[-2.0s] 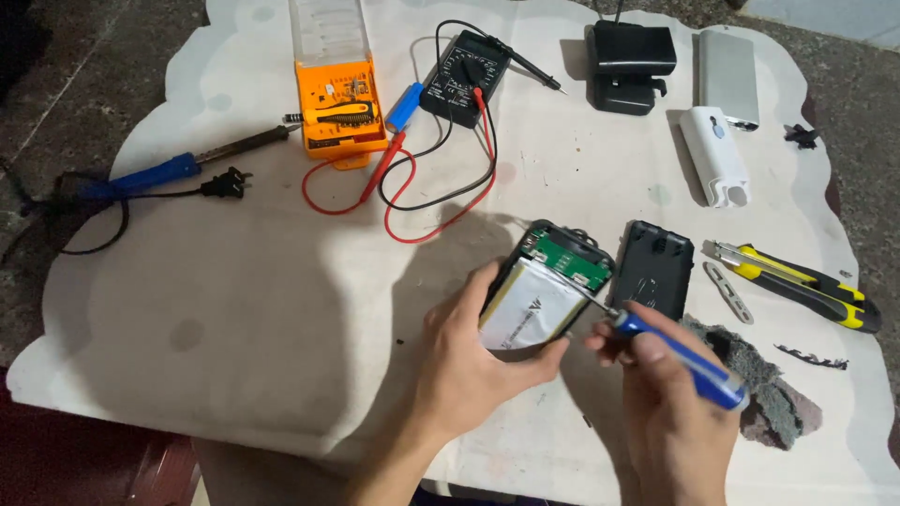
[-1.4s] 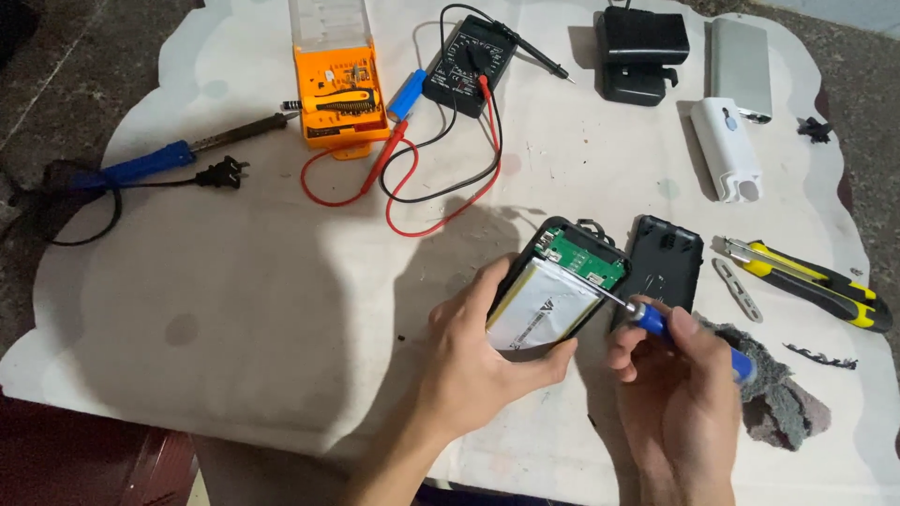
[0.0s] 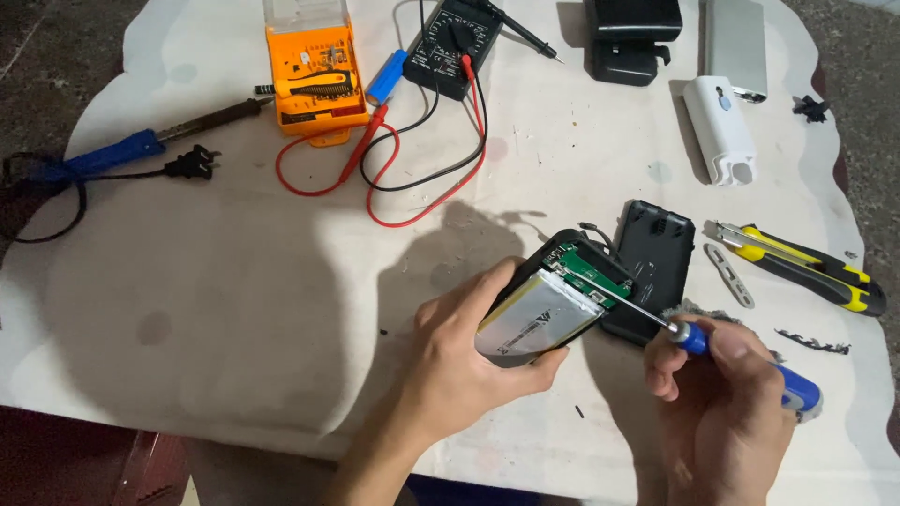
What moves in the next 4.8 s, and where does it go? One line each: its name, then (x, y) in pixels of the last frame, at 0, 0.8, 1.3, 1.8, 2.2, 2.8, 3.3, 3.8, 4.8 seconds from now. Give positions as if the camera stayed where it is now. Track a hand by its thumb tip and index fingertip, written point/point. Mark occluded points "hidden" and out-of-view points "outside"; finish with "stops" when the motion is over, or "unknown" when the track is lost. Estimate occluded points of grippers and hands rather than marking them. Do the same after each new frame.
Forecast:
opened black power bank with silver battery and green circuit board: (551, 302) (554, 299) (554, 299) (558, 306) (562, 310) (565, 317) stops
blue and grey handled screwdriver: (699, 342) (708, 377) (658, 375) (665, 358) (663, 351) (661, 347) (661, 348) (683, 359) (712, 368)
left hand: (557, 346)/(520, 264) (557, 346)/(521, 262) (556, 348)/(520, 261) (571, 354)/(534, 273) (565, 353)/(535, 275) (563, 344)/(535, 278) (563, 333)/(544, 292) (564, 333)/(543, 291) (573, 356)/(533, 287)
right hand: (724, 339)/(684, 340) (727, 372)/(695, 342) (667, 378)/(649, 341) (696, 355)/(647, 337) (694, 343)/(648, 331) (681, 330)/(650, 344) (672, 329)/(667, 365) (705, 340)/(672, 362) (725, 340)/(706, 373)

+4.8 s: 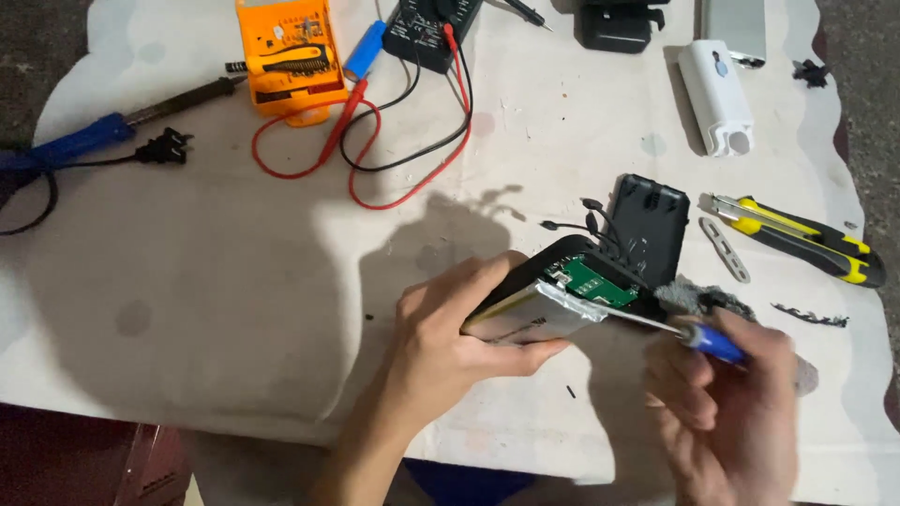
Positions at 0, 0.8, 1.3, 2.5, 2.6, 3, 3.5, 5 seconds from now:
opened black power bank with silver battery and green circuit board: (548, 298) (531, 288) (527, 286) (531, 297) stops
blue and grey handled screwdriver: (706, 342) (662, 320) (667, 326) (645, 339) (639, 345) (662, 357) (665, 342) (637, 353)
left hand: (562, 334)/(519, 263) (524, 280)/(513, 269) (523, 280)/(509, 262) (527, 284)/(517, 278) (527, 282)/(518, 280) (527, 282)/(514, 272) (530, 285)/(516, 276) (530, 257)/(523, 276)
right hand: (720, 313)/(700, 347) (694, 327)/(645, 297) (693, 334)/(650, 303) (652, 340)/(625, 306) (642, 348)/(625, 313) (668, 364)/(649, 325) (683, 348)/(652, 316) (643, 352)/(625, 326)

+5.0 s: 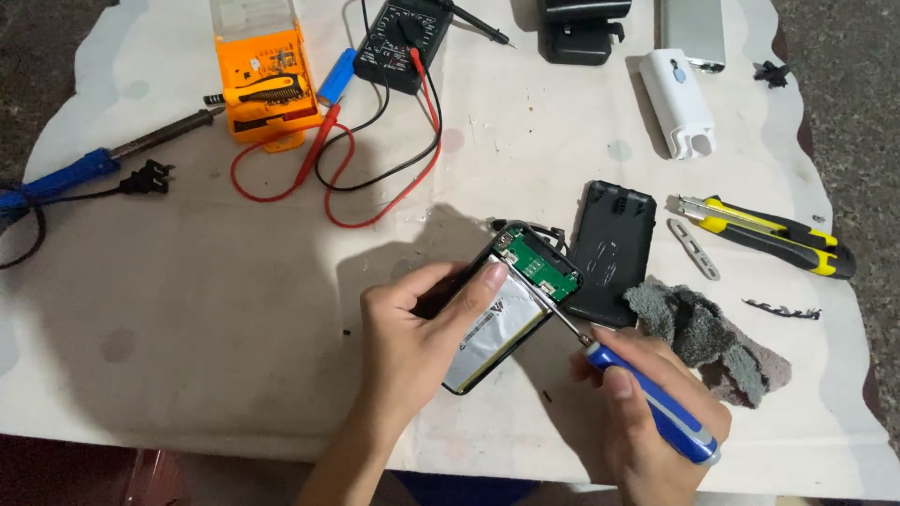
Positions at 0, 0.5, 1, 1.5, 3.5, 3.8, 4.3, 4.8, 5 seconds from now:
opened black power bank with silver battery and green circuit board: (503, 306) (505, 307) (506, 308) (506, 308) (523, 384) (529, 389) (531, 400) stops
blue and grey handled screwdriver: (609, 363) (610, 363) (616, 364) (624, 362) (819, 492) (802, 482) (795, 495) (810, 481) (816, 481)
left hand: (498, 274)/(495, 292) (496, 275)/(494, 287) (495, 273)/(492, 293) (486, 274)/(492, 288) (494, 343)/(539, 316) (499, 347)/(539, 326) (496, 366)/(541, 333) (499, 372)/(528, 347) (501, 373)/(514, 364)
right hand: (613, 361)/(598, 336) (614, 361)/(595, 336) (623, 368)/(606, 338) (635, 370)/(617, 333) (843, 489)/(821, 495) (741, 492)/outside (753, 490)/outside (795, 447)/outside (808, 459)/outside

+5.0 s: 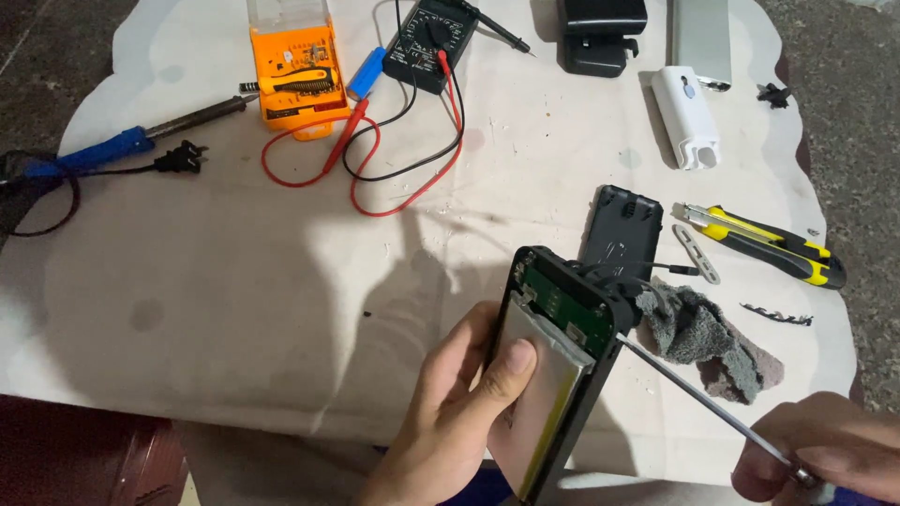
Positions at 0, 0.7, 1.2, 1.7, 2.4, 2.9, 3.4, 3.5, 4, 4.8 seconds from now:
opened black power bank with silver battery and green circuit board: (551, 377) (553, 378) (550, 381) (526, 383) (565, 385) (581, 423) (516, 427) (520, 408) (542, 442) (536, 444)
blue and grey handled screwdriver: (804, 477) (798, 473) (805, 467) (767, 435) (753, 462) (725, 478) (723, 471) (723, 469) (721, 462) (738, 480)
left hand: (524, 350)/(533, 344) (527, 351)/(536, 353) (530, 355)/(520, 365) (496, 320)/(520, 347) (535, 388)/(539, 343) (557, 415)/(562, 377) (496, 395)/(515, 387) (496, 389)/(514, 381) (525, 426)/(527, 387) (534, 434)/(526, 420)
right hand: (798, 455)/(776, 500) outside/(756, 504) (794, 502)/(760, 473) (817, 449)/(757, 405) (802, 471)/(741, 431) (772, 488)/(708, 447) unknown

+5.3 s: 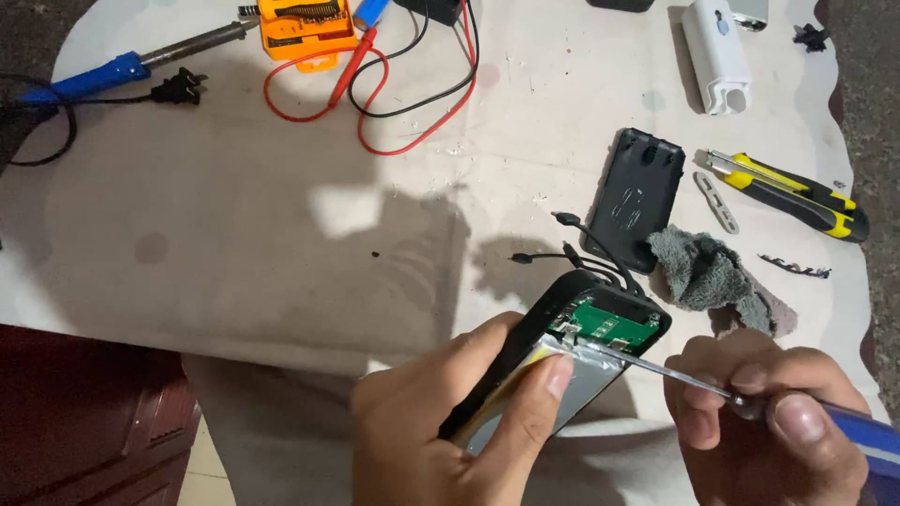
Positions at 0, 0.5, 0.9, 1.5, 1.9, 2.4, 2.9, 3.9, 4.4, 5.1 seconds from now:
opened black power bank with silver battery and green circuit board: (555, 377) (554, 381) (550, 379) (575, 413) (570, 426) (573, 432) (581, 375) (513, 183) stops
blue and grey handled screwdriver: (759, 409) (752, 418) (747, 436) (753, 445) (709, 469) (805, 498) (772, 427) (670, 238) (656, 244) (656, 249)
left hand: (556, 366)/(533, 348) (552, 368)/(519, 344) (544, 376)/(515, 337) (566, 392)/(567, 385) (562, 393)/(536, 443) (571, 404)/(569, 417) (579, 383)/(540, 337) (532, 195)/(516, 156) (539, 183)/(505, 174) (536, 181)/(509, 168)
right hand: (787, 407)/(739, 384) (773, 420)/(734, 405) (746, 439)/(714, 418) (768, 454)/(736, 434) outside/(664, 458) outside/(734, 435) (751, 430)/(692, 378) (618, 214)/(607, 203) (604, 221)/(594, 205) (611, 225)/(591, 198)

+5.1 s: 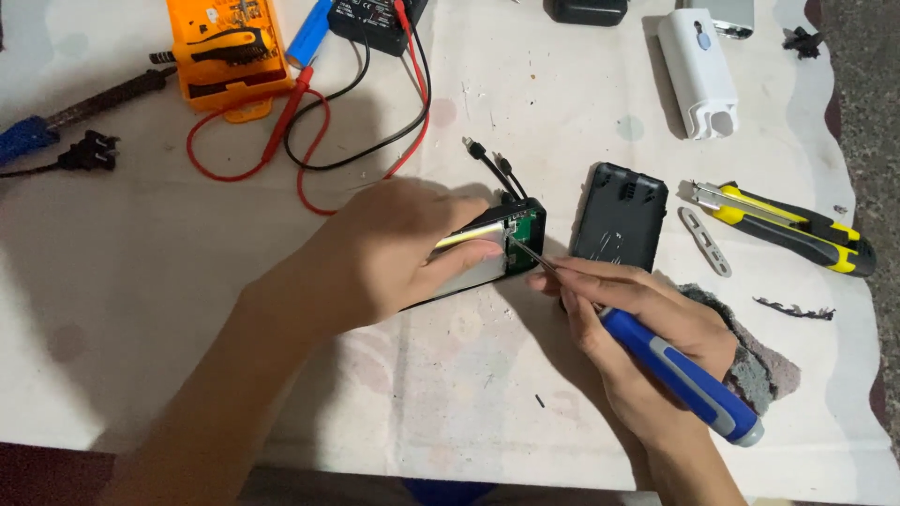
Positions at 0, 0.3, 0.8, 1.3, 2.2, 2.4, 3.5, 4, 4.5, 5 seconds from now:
opened black power bank with silver battery and green circuit board: (464, 254) (465, 254) (468, 252) (470, 255) (477, 281) (489, 282) (489, 299) (488, 299) (466, 280) (477, 308)
blue and grey handled screwdriver: (633, 337) (634, 336) (626, 344) (637, 350) (612, 372) (624, 374) (621, 381) (621, 378) (722, 341) (720, 353)
left hand: (494, 253)/(461, 239) (495, 253)/(462, 242) (493, 253)/(487, 217) (494, 254)/(494, 216) (506, 254)/(465, 274) (511, 251)/(480, 275) (499, 247)/(454, 288) (498, 248)/(446, 286) (500, 273)/(496, 236) (514, 286)/(502, 275)
right hand: (581, 307)/(556, 273) (588, 310)/(561, 276) (563, 305)/(549, 284) (569, 310)/(556, 287) (555, 314)/(544, 300) (561, 313)/(552, 301) (565, 338)/(550, 315) (563, 329)/(545, 315) (656, 299)/(635, 281) (653, 310)/(634, 293)

